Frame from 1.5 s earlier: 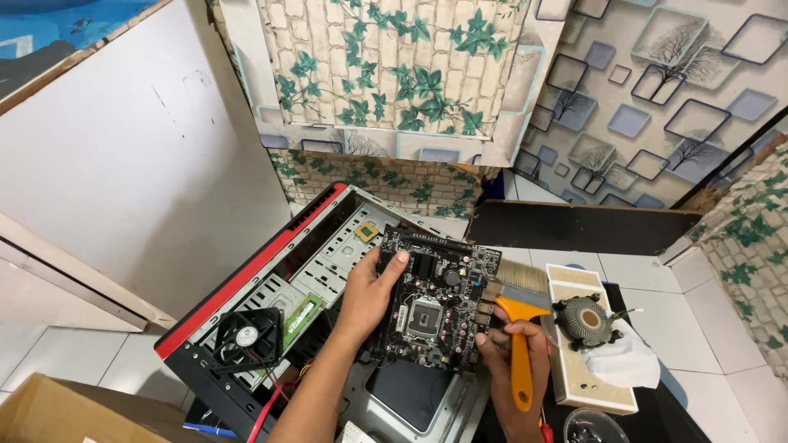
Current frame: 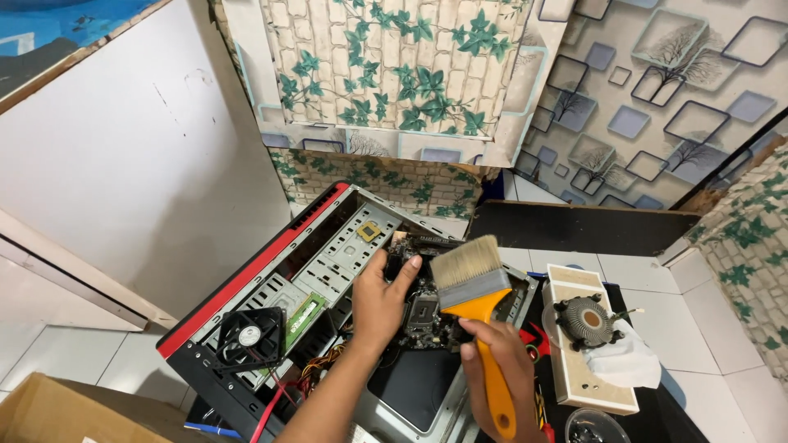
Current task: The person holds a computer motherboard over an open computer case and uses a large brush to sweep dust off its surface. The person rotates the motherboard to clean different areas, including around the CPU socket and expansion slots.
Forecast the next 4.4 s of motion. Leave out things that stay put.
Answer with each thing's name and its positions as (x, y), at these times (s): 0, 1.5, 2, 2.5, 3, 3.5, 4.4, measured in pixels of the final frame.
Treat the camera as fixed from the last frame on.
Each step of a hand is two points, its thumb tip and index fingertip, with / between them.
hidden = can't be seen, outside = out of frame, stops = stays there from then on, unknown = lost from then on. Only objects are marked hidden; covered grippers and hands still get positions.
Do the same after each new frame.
black computer motherboard: (419, 293) (412, 274) (405, 263) (402, 261) (399, 256) (399, 256) (317, 296)
large paintbrush with orange handle: (481, 320) (461, 386) (476, 398) (462, 385) (464, 373) (493, 356) (563, 339)
left hand: (418, 259)/(389, 284) (376, 244)/(344, 244) (351, 239)/(326, 249) (347, 240)/(322, 249) (342, 240)/(319, 249) (336, 238)/(326, 246) (348, 253)/(370, 261)
right hand: (468, 348)/(465, 324) (459, 404)/(443, 397) (477, 411)/(459, 419) (458, 408)/(444, 397) (461, 393)/(450, 387) (482, 371)/(474, 363) (545, 358)/(544, 343)

